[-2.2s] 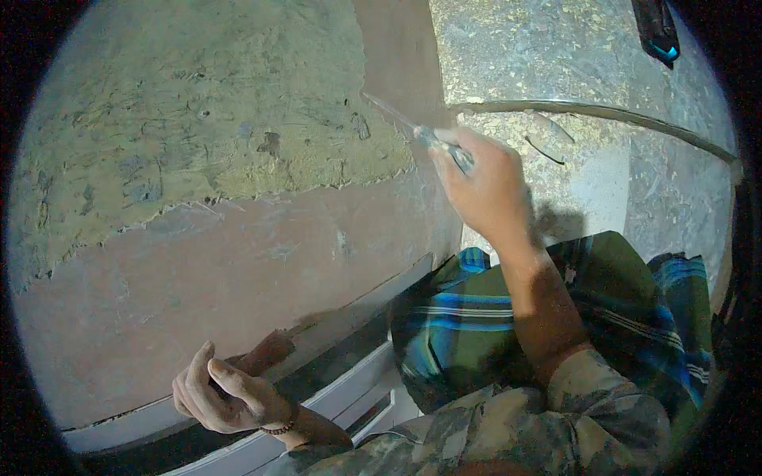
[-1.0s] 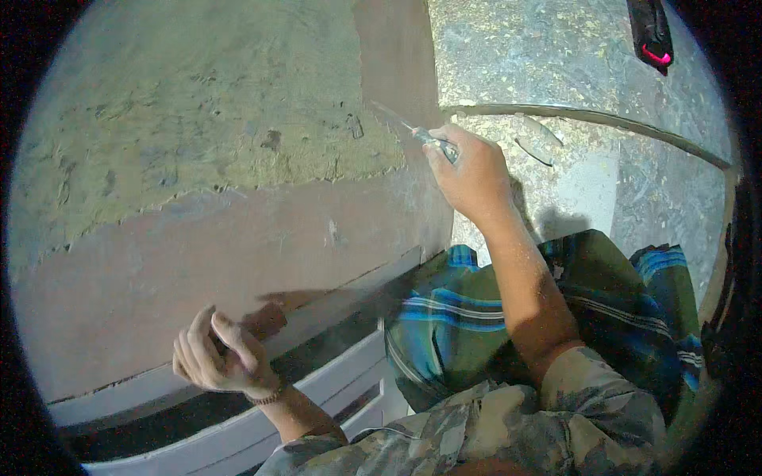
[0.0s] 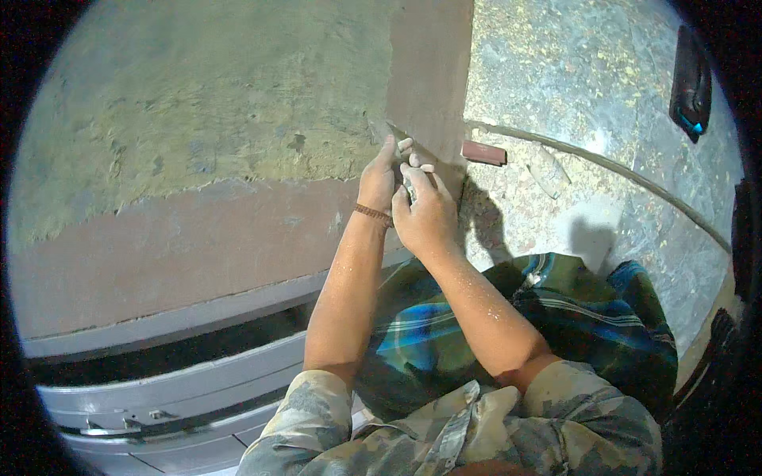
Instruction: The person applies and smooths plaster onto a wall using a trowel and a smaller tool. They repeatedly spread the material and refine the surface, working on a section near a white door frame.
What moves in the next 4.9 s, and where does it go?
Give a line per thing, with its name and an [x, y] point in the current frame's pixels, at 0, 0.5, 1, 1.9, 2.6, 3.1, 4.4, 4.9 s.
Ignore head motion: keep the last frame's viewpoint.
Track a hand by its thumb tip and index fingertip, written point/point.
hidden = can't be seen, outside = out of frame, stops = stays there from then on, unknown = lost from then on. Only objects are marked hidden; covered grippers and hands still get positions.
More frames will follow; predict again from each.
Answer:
metal putty scraper with dark handle: [399, 157] [405, 138] [407, 153] [416, 178] [416, 162] [422, 178] [424, 191] [422, 171]
left hand: [389, 140]/[412, 144] [411, 142]/[420, 130] [416, 145]/[420, 136] [419, 161]/[436, 168] [425, 164]/[432, 153] [427, 173]/[434, 168] [431, 188]/[436, 180] [429, 174]/[436, 171]
right hand: [404, 186]/[407, 166] [411, 170]/[414, 155] [423, 171]/[423, 155] [426, 205]/[428, 188] [427, 193]/[428, 179] [430, 198]/[432, 183] [430, 214]/[432, 202] [430, 198]/[432, 187]

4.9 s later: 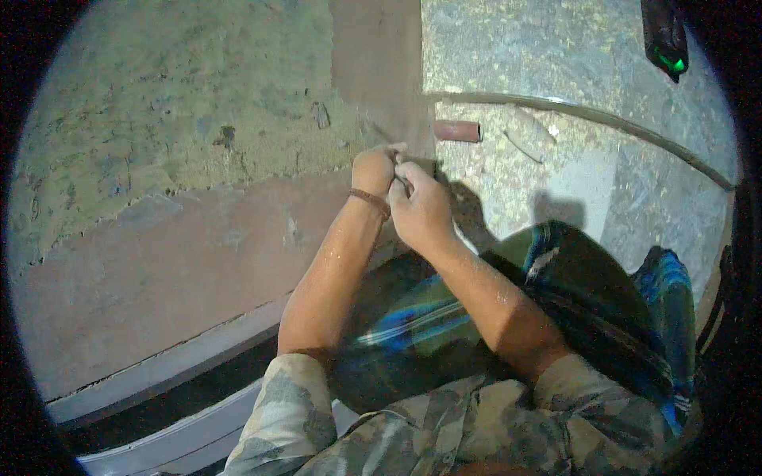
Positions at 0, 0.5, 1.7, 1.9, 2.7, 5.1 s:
metal putty scraper with dark handle: [386, 156] [385, 141] [452, 65] outside [625, 22] [352, 15]
left hand: [395, 158]/[402, 155] [392, 134]/[401, 140] [388, 73]/[383, 73] [87, 221]/[59, 186] unknown
right hand: [401, 184]/[401, 171] [398, 158]/[398, 146] [454, 88]/[454, 74] outside [654, 72]/[647, 32] outside/[365, 4]

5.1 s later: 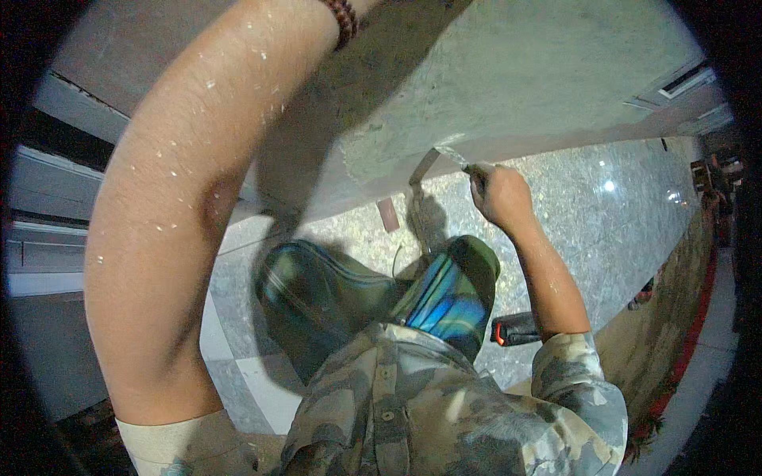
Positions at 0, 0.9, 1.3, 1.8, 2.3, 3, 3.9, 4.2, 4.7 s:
metal putty scraper with dark handle: [464, 164] [449, 169] [448, 166] [446, 173] [423, 183] [424, 179] [420, 187] [426, 181] [422, 192]
right hand: [476, 178]/[472, 170] [459, 184]/[456, 176] [456, 178]/[456, 172] [449, 186]/[447, 180] [437, 198]/[436, 193] [435, 199]/[435, 189] [429, 200]/[424, 195] [432, 197]/[432, 189] [428, 207]/[423, 197]

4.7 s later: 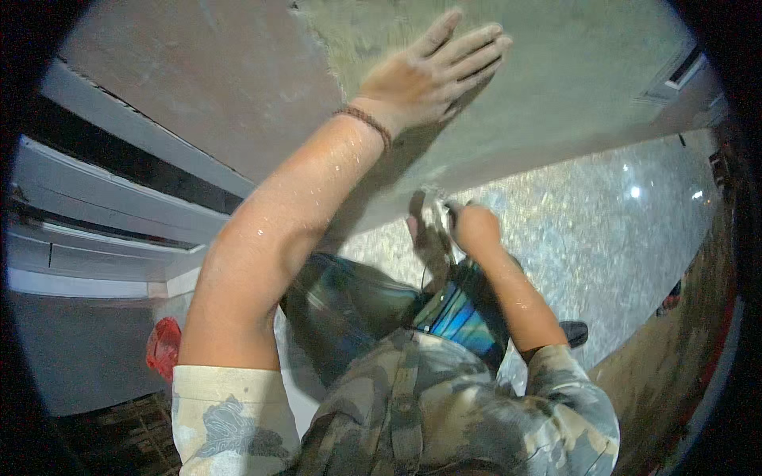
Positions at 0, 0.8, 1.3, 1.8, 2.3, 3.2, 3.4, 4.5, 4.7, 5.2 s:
metal putty scraper with dark handle: [448, 203] [455, 187] [448, 199] [463, 195] [458, 186] [461, 180] [458, 182] stops
left hand: [465, 92]/[499, 59] [464, 86]/[498, 56] [468, 86]/[495, 55] [475, 133]/[484, 89] [461, 178]/[469, 184] [465, 173]/[472, 180] [470, 176]/[475, 183] [469, 181]/[475, 187] [472, 185]/[478, 189] [475, 187]/[480, 188]
right hand: [454, 218]/[449, 209] [467, 202]/[461, 196] [458, 209]/[453, 202] [474, 210]/[474, 196] [475, 210]/[468, 190] [460, 206]/[462, 191] [469, 205]/[470, 190] [468, 211]/[467, 195] [464, 206]/[463, 190] [461, 212]/[462, 192]

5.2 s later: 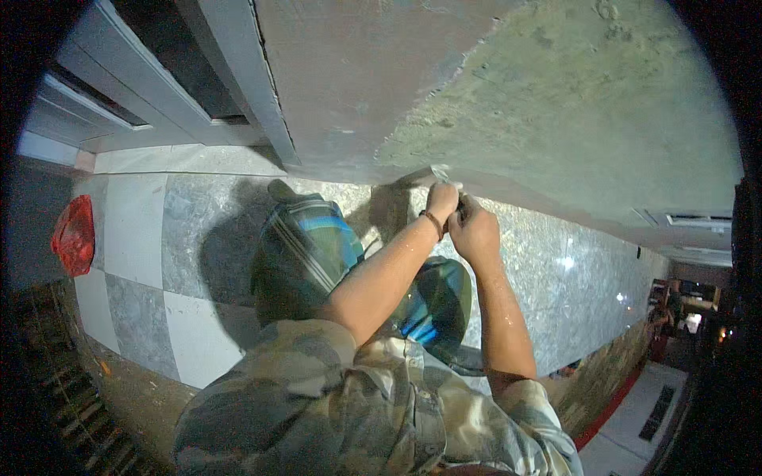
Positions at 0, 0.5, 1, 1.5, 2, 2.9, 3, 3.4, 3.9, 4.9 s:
metal putty scraper with dark handle: [450, 188] [453, 184] [449, 185] [443, 183] [452, 181] [450, 178] [441, 180] [437, 180] [433, 179] [438, 219]
left hand: [462, 196]/[464, 199] [459, 184]/[465, 192] [455, 180]/[460, 186] [453, 186]/[454, 194] [457, 188]/[455, 189] [455, 177]/[459, 185] [450, 175]/[456, 185] [445, 174]/[446, 185] [444, 169]/[444, 178] [444, 208]/[441, 219]
right hand: [451, 217]/[459, 199] [455, 203]/[461, 193] [449, 204]/[454, 193] [449, 208]/[454, 195] [455, 210]/[460, 199] [447, 205]/[454, 188] [439, 203]/[447, 186] [436, 207]/[442, 191] [435, 202]/[440, 192] [440, 243]/[435, 236]

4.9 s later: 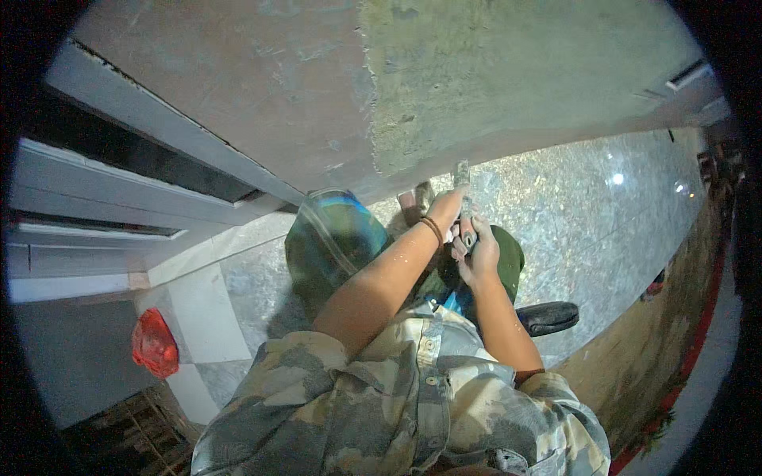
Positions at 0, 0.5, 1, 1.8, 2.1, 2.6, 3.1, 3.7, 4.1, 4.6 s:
metal putty scraper with dark handle: [464, 200] [429, 196] [415, 197] [395, 195] [382, 194] [367, 193] [380, 193] [381, 190] [398, 186] [412, 183]
left hand: [466, 187]/[469, 198] [436, 190]/[426, 194] [407, 208]/[402, 207] [380, 219]/[379, 218] [371, 203]/[377, 221] [354, 203]/[356, 221] [370, 214]/[370, 208] [367, 219]/[366, 217] [383, 202]/[385, 198] [393, 201]/[395, 196]
right hand: [474, 220]/[468, 216] [422, 208]/[413, 205] [412, 198]/[403, 201] [391, 188]/[409, 174] [378, 190]/[406, 168] [359, 190]/[385, 171] [374, 191]/[399, 169] [371, 197]/[396, 171] [392, 182]/[410, 168] [403, 180]/[420, 164]

